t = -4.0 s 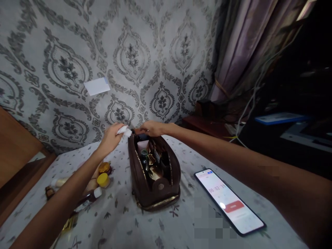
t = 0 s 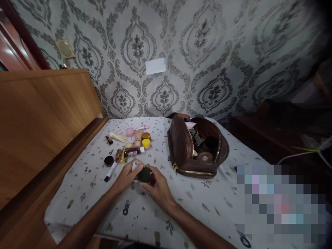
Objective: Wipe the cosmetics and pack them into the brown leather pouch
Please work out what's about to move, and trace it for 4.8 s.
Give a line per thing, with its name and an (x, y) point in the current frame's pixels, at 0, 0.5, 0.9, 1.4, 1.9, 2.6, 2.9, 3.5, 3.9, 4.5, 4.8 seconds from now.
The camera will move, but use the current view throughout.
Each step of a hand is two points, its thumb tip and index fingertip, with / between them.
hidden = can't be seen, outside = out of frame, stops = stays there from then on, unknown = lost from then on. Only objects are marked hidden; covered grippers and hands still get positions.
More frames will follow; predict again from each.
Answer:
white wipe: (136, 165) (139, 176) (127, 135) hidden hidden (130, 179) (145, 175) (139, 167) (144, 171) (139, 168) (137, 162)
dark green round jar: (145, 175) (146, 165) (146, 164) (146, 164) (148, 155) stops
pink jar: (130, 132) (130, 132) (130, 132) (130, 131) (134, 153) (145, 171) (151, 174) (148, 173) (150, 172) (145, 173) (144, 172)
left hand: (143, 164)/(144, 168) (138, 154)/(148, 159) (130, 136)/(131, 131) (132, 130)/(130, 127) (135, 155)/(135, 146) (129, 178)/(135, 175) (142, 173)/(148, 162) (140, 160)/(142, 159) (144, 171)/(144, 161) (139, 166)/(144, 157) (136, 163)/(141, 154)
right hand: (141, 183)/(143, 167) (142, 169)/(144, 158) (145, 171)/(144, 160) (147, 170)/(148, 157) (148, 162)/(150, 148) (143, 178)/(144, 162) (148, 179)/(143, 165) (144, 180)/(145, 163) (146, 179)/(145, 163) (142, 182)/(140, 170) (146, 173)/(144, 163)

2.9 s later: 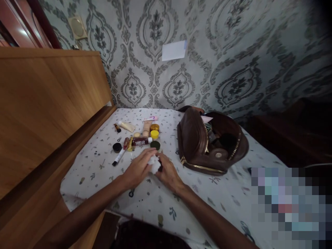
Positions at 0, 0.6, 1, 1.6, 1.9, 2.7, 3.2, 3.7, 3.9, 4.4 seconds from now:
white wipe: (154, 164) (147, 156) (152, 160) (148, 156) (146, 151) (148, 157) (144, 156) (145, 152) (144, 153) (160, 174)
pink jar: (158, 164) (156, 162) (158, 162) (154, 162) (153, 161) (156, 161) (152, 161) (152, 159) (154, 158) (165, 154)
left hand: (151, 162)/(158, 152) (149, 149)/(150, 149) (152, 160)/(152, 151) (148, 155)/(154, 147) (146, 152)/(151, 143) (149, 158)/(152, 147) (149, 155)/(152, 149) (144, 151)/(152, 150) (146, 152)/(152, 150) (158, 162)/(157, 167)
right hand: (155, 168)/(151, 155) (151, 168)/(153, 153) (153, 167)/(153, 153) (151, 170)/(149, 159) (155, 162)/(153, 153) (162, 154)/(152, 153) (159, 157)/(150, 163) (152, 168)/(153, 155) (152, 166)/(155, 150) (158, 159)/(166, 150)

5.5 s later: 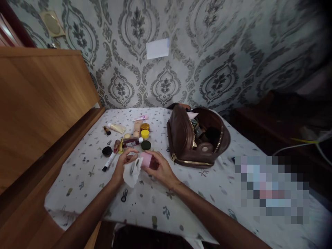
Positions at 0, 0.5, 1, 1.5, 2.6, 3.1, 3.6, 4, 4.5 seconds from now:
white wipe: (132, 172) hidden hidden hidden (137, 158) (144, 168) (159, 153) (147, 159) (150, 159)
pink jar: (149, 161) (148, 162) (146, 166) (150, 162) (147, 161) (154, 159) (226, 121) (210, 121) (199, 116)
left hand: (140, 155)/(138, 155) (147, 164)/(145, 150) (145, 163)/(145, 154) (145, 162)/(150, 154) (145, 164)/(143, 148) (151, 167)/(153, 147) (165, 156)/(166, 141) (154, 159)/(153, 154) (158, 160)/(156, 156)
right hand: (143, 167)/(145, 152) (144, 169)/(145, 153) (140, 178)/(143, 155) (143, 170)/(144, 156) (142, 166)/(143, 150) (157, 169)/(154, 156) (222, 132)/(224, 116) (207, 126)/(214, 119) (203, 120)/(201, 118)

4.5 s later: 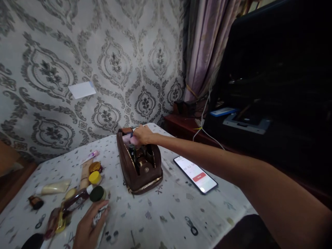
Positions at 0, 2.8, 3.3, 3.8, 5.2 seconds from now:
white wipe: (99, 215) hidden hidden hidden (49, 237)
red jar with gold lid: (95, 167) (95, 167) (95, 167) (95, 167) (79, 212)
right hand: (138, 142)/(137, 140) (126, 191)/(124, 191) (96, 226)/(82, 239) (98, 179)/(98, 171) (70, 232)/(76, 209)

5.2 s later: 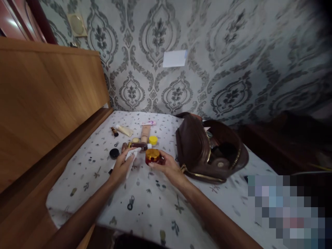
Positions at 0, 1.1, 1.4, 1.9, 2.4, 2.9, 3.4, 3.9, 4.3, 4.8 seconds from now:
white wipe: (132, 158) (142, 170) (143, 172) (143, 174) (140, 175) (149, 160) (152, 163) (140, 179) (147, 181) (150, 184)
red jar with gold lid: (153, 157) (151, 169) (152, 169) (151, 170) (150, 171) (152, 172) (158, 169) (153, 169) (162, 166) (256, 145)
left hand: (135, 153)/(137, 148) (156, 178)/(148, 153) (150, 174)/(151, 156) (154, 179)/(152, 160) (151, 174)/(154, 164) (149, 173)/(157, 164) (149, 176)/(158, 167) (151, 170)/(149, 162) (153, 169)/(148, 164) (155, 173)/(152, 170)
right hand: (149, 165)/(149, 153) (158, 166)/(149, 164) (159, 166)/(151, 162) (156, 166)/(150, 167) (156, 166)/(150, 171) (155, 163)/(149, 171) (160, 159)/(154, 167) (149, 178)/(151, 162) (158, 177)/(162, 156) (241, 149)/(247, 137)

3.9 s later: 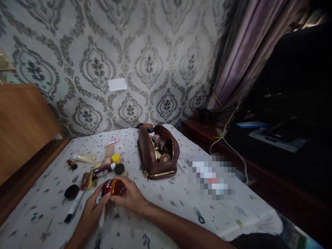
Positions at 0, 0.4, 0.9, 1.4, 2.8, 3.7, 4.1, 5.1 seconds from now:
white wipe: (101, 206) (109, 204) (113, 205) (116, 205) (117, 208) (117, 208) (117, 205) (93, 177)
red jar with gold lid: (114, 188) (120, 182) (169, 139) (161, 138) (159, 141) (157, 141) (158, 141) (157, 143)
left hand: (110, 191)/(111, 183) (113, 188)/(110, 186) (115, 191)/(115, 190) (116, 190)/(117, 192) (116, 196)/(118, 197) (116, 196)/(119, 198) (119, 193)/(121, 198) (97, 178)/(96, 169)
right hand: (108, 201)/(111, 182) (117, 194)/(117, 172) (164, 144)/(166, 134) (163, 143)/(161, 139) (163, 141)/(157, 135) (153, 149)/(160, 141) (157, 148)/(159, 140) (113, 167)/(118, 153)

